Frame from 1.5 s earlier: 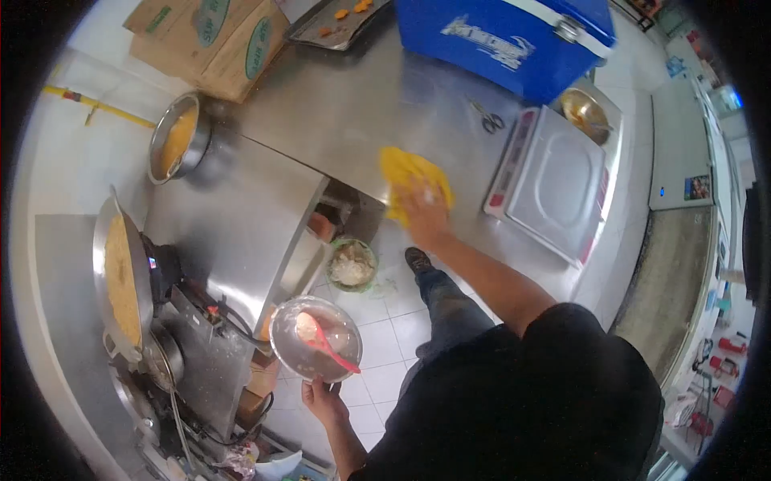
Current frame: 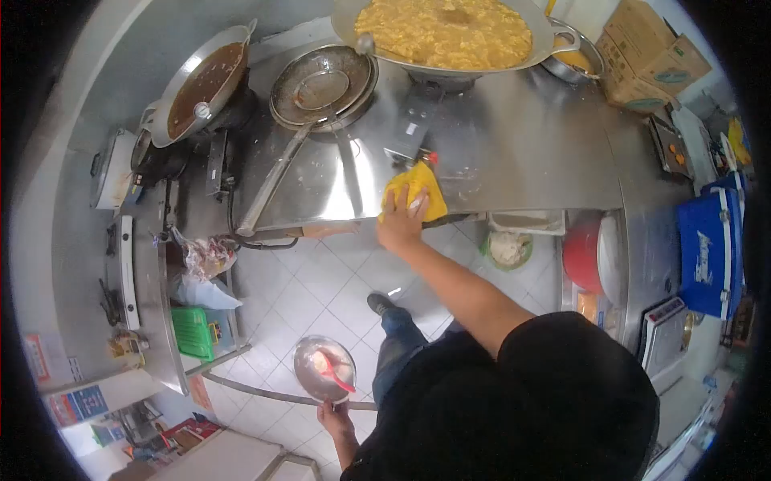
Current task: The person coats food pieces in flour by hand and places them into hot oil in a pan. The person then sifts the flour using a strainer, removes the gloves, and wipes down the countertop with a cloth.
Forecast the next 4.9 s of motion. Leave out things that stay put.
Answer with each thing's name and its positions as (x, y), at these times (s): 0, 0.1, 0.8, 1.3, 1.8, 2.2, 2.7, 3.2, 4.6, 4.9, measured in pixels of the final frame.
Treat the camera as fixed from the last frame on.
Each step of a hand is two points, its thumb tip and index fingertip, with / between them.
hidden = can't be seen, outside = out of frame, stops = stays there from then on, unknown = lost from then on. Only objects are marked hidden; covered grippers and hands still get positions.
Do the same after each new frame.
yellow cleaning cloth: (416, 190) (413, 194) (481, 182) (423, 186) (455, 114) (437, 143) (389, 129) (389, 150) hidden hidden
metal bowl with red spoon: (325, 368) (304, 356) (248, 307) (263, 274) (267, 247) (284, 238) (272, 241) (253, 285) (191, 313) (182, 326)
left hand: (327, 398)/(327, 391) (305, 385)/(305, 378) (240, 333)/(244, 327) (249, 302)/(254, 296) (252, 275)/(256, 271) (270, 265)/(274, 259) (264, 266)/(266, 262) (249, 313)/(252, 310) (184, 328)/(190, 328) (179, 340)/(185, 341)
right hand: (383, 216)/(396, 189) (392, 220)/(401, 193) (470, 190)/(495, 178) (450, 181)/(433, 172) (434, 98)/(463, 93) (406, 170)/(411, 141) (354, 142)/(365, 124) (371, 170)/(375, 143) (274, 115)/(290, 102) (270, 133)/(279, 117)

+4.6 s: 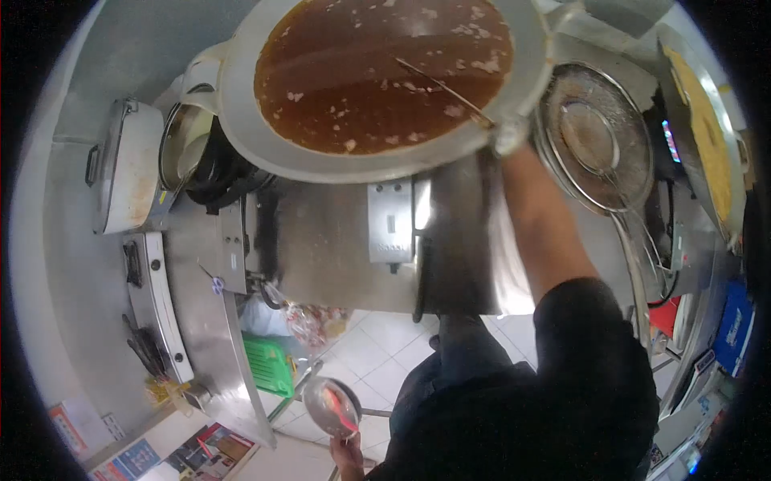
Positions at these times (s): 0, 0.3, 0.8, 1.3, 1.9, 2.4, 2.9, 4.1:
yellow cleaning cloth: hidden hidden (418, 338) (292, 209) (279, 249) (411, 338) (517, 259) (504, 344)
metal bowl with red spoon: (333, 406) (311, 415) (299, 412) (292, 426) (281, 414) (307, 413) (334, 419) (394, 427)
left hand: (338, 434)/(339, 426) (323, 440)/(327, 435) (307, 436)/(311, 430) (300, 447)/(302, 441) (298, 434)/(298, 430) (310, 433)/(314, 427) (333, 445)/(335, 437) (393, 443)/(393, 427)
right hand: (477, 109)/(499, 94) (470, 142)/(488, 118) (404, 347)/(408, 340) (279, 213)/(285, 192) (286, 277)/(276, 252) (441, 341)/(445, 324) (475, 283)/(476, 256) (521, 336)/(510, 323)

